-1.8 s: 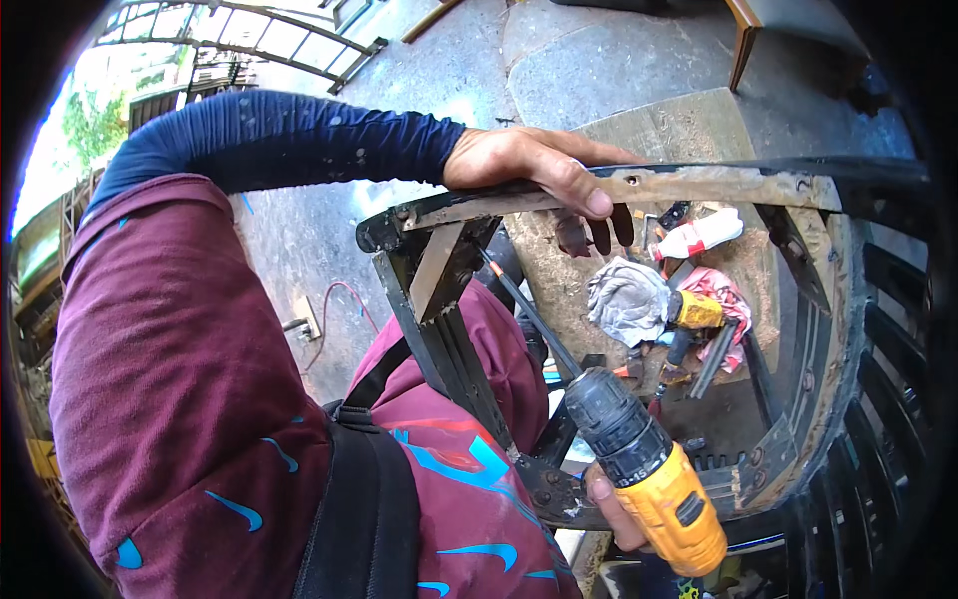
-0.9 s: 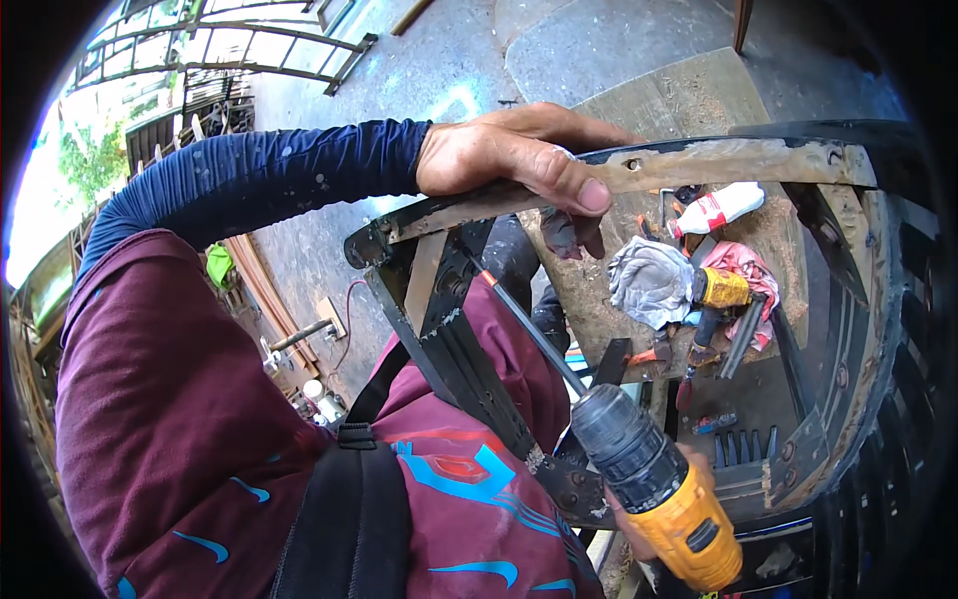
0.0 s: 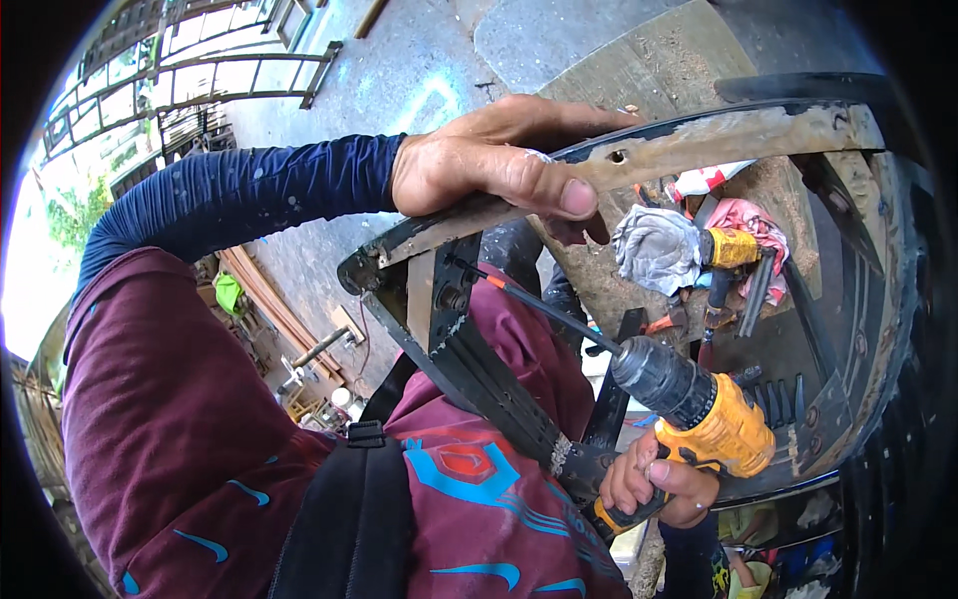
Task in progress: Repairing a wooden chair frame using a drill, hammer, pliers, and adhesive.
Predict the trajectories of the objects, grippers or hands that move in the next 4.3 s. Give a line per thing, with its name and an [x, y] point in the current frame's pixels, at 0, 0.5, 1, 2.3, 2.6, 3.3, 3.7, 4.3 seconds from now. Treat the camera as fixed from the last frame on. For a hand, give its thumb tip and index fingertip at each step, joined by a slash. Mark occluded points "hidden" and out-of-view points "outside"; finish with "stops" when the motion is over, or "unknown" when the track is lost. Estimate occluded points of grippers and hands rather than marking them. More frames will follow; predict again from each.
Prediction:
black wooden chair frame: [666, 150] [676, 167] [657, 81] [614, 229] [625, 236] [611, 255] [588, 250] [557, 284]
yellow and black cordless drill: [707, 422] [703, 430] [701, 464] [506, 269] [545, 214] [554, 222] stops
claw hammer with orange and black handle: hidden hidden hidden [599, 360] [599, 360] [572, 380] [638, 249] [545, 220]
left hand: [585, 202]/[629, 135] [592, 200]/[639, 144] [585, 188]/[628, 148] [427, 125]/[482, 48] [404, 135]/[447, 52] [394, 165]/[460, 97] [384, 202]/[474, 142] [322, 216]/[437, 163]
right hand: [664, 472]/[646, 460] [656, 478]/[641, 466] [648, 484]/[630, 444] [527, 285]/[547, 275] [574, 229]/[595, 220] [552, 356]/[556, 353] [576, 280]/[599, 261] [627, 328]/[675, 310]

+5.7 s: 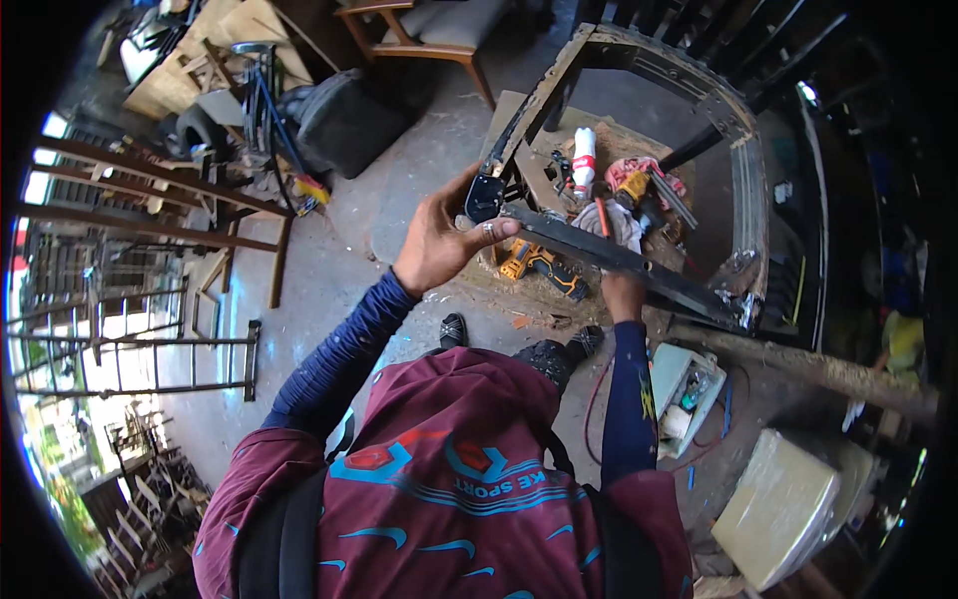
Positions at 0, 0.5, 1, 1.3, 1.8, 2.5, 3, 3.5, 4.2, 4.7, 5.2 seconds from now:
black wooden chair frame: [629, 261] [626, 248] [618, 239] [618, 258] [613, 257] [597, 287] [625, 276] [668, 290] [679, 290] [675, 284] [621, 251]
claw hammer with orange and black handle: [605, 225] [610, 245] [610, 245] [610, 245] [610, 245] [641, 229] [466, 359] [213, 201] [222, 236] [313, 356] [650, 309]
left hand: [520, 234]/[495, 169] [526, 252]/[492, 147] [532, 251]/[503, 136] [538, 266]/[500, 154] [530, 271]/[498, 151] [515, 64]/[505, 39] [598, 104]/[591, 94] [611, 110]/[591, 75] [614, 107]/[594, 68] [610, 106]/[596, 77] [571, 66]/[573, 50]
right hand: [609, 262]/[612, 251] [658, 292]/[688, 264] [772, 336]/[755, 301] [770, 333]/[752, 306] [550, 276]/[557, 262] [597, 256]/[607, 261] [471, 394]/[488, 390] [410, 312]/[446, 300] [434, 339]/[468, 312] [460, 386]/[489, 383] [599, 300]/[603, 300]

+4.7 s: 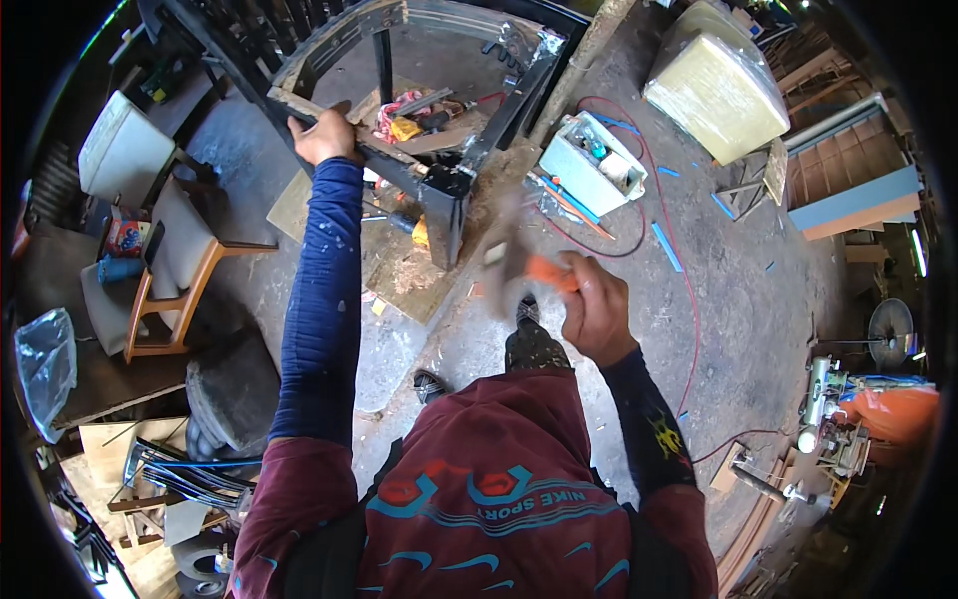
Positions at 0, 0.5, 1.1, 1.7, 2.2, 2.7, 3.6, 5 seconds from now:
black wooden chair frame: [497, 120] [463, 146] [460, 168] [457, 169] [456, 173] [462, 169] [460, 164] [461, 156]
claw hammer with orange and black handle: [548, 273] [508, 144] hidden hidden hidden hidden hidden [523, 164]
left hand: [335, 107]/[300, 114] [296, 112]/[279, 110] [509, 75]/[517, 87] [516, 63]/[514, 74] [525, 64]/[525, 75] [518, 66]/[513, 81] [519, 63]/[496, 104] [518, 54]/[503, 109]
right hand: [552, 292]/[557, 259] [490, 193]/[491, 189] [531, 21]/[516, 42] [533, 36]/[522, 55] [537, 40]/[522, 52] [544, 48]/[525, 55] [535, 40]/[515, 54] [479, 188]/[476, 179]

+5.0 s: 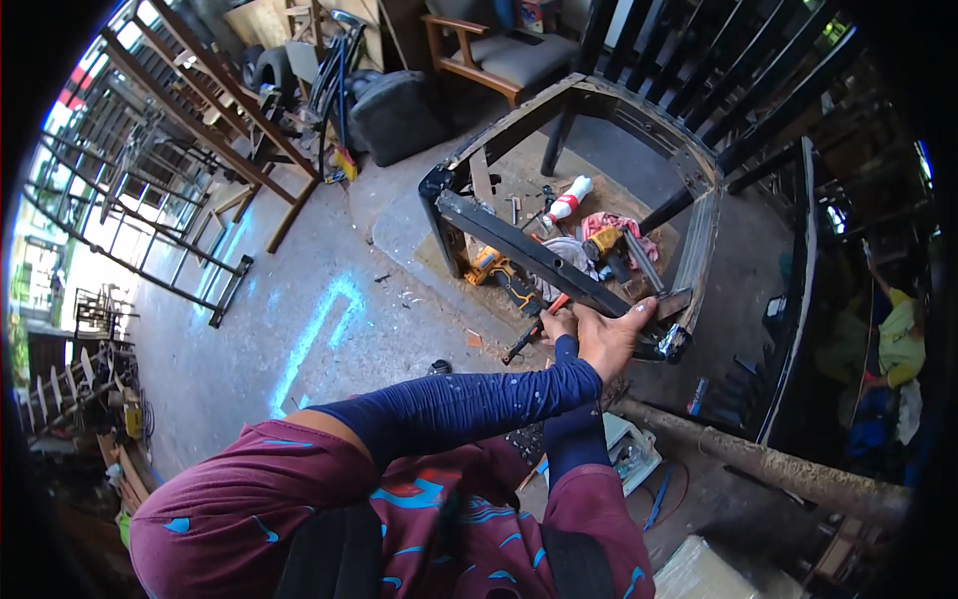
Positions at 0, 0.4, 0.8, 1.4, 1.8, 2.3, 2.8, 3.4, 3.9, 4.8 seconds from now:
black wooden chair frame: [539, 259] [541, 262] [551, 269] [553, 265] [557, 270] [556, 269] [553, 266] [549, 263] [585, 280] [547, 271]
claw hammer with orange and black handle: [536, 326] [624, 385] [588, 405] [756, 328] [800, 302] [736, 328] [773, 363] [721, 383] [687, 453] [575, 369]
left hand: [653, 299]/[594, 299] [638, 295]/[627, 291] [637, 296]/[613, 286] [645, 295]/[614, 284] [644, 293]/[628, 295] [646, 291]/[618, 285] [640, 288]/[620, 283] [631, 277]/[611, 275] [598, 377]/[626, 337] [633, 321]/[656, 301]
right hand: [544, 313]/[555, 312] [544, 313]/[552, 316] [580, 409]/[582, 408] [757, 332]/[754, 316] [775, 322]/[771, 307] [732, 336]/[733, 331] [760, 374]/[760, 353] [710, 392]/[713, 372] [659, 455]/[652, 453] [577, 364]/[578, 348]

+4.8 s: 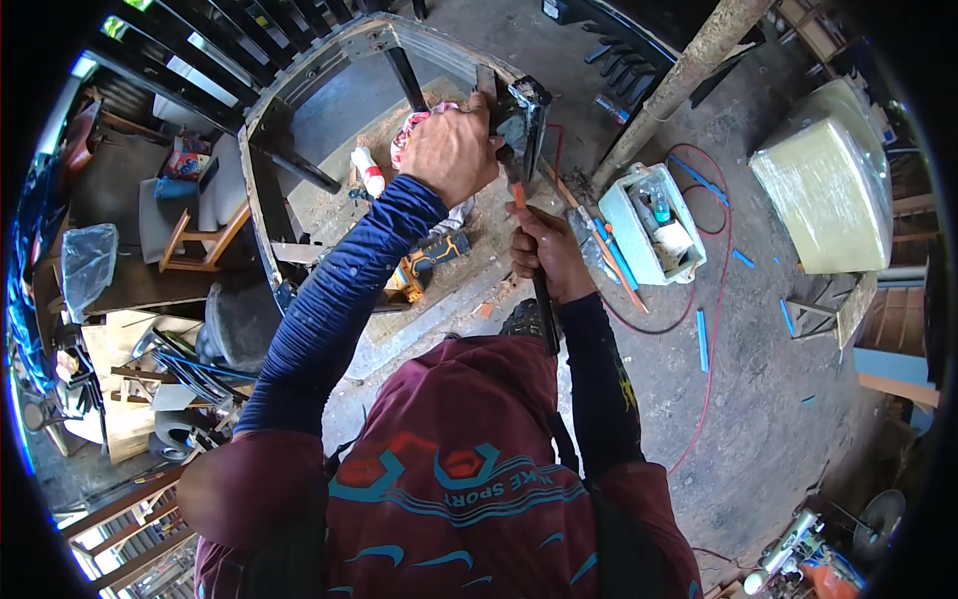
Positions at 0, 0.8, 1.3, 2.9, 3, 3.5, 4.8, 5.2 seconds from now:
black wooden chair frame: [412, 217] [403, 204] [402, 203] [429, 202] [425, 204] [463, 244] [445, 192] [430, 200]
claw hammer with orange and black handle: [524, 217] [590, 67] [571, 88] [510, 245] stops
left hand: [494, 141]/[479, 112] [491, 148]/[472, 104] [494, 152]/[482, 116] [468, 189]/[451, 185] [468, 189]/[454, 184] [443, 139]/[428, 134] [491, 109]/[468, 107] [466, 115]/[459, 113]
right hand: [523, 214]/[508, 209] [612, 119]/[599, 78] [597, 111]/[593, 82] [534, 142]/[519, 146] [531, 150]/[518, 150] [537, 172]/[522, 151] [508, 159]/[508, 139] [503, 167]/[508, 143]

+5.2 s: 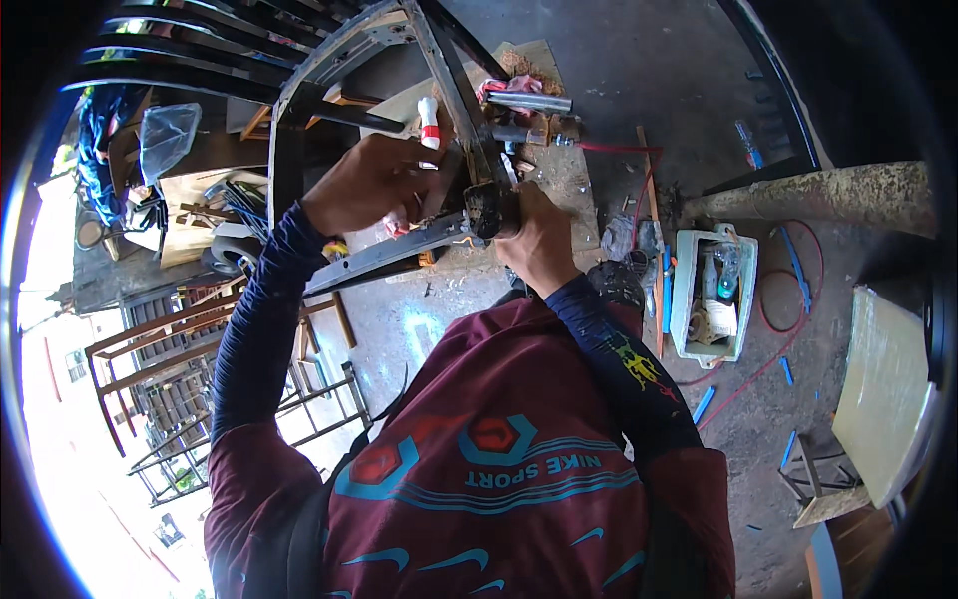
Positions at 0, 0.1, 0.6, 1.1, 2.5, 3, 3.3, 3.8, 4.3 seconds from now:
left hand: [436, 187]/[441, 172] [424, 178]/[441, 163] [443, 176]/[459, 175] [451, 171]/[466, 169] [456, 174]/[439, 167] [455, 194]/[442, 175] [458, 195]/[452, 173] [427, 185]/[440, 180] [445, 170]/[443, 197]
right hand: [498, 222]/[512, 199] [497, 222]/[510, 199] [522, 225]/[521, 209] [526, 223]/[529, 209] [504, 214]/[516, 198] [503, 218]/[517, 197] [505, 217]/[517, 197] [502, 216]/[514, 195] [511, 222]/[518, 199]

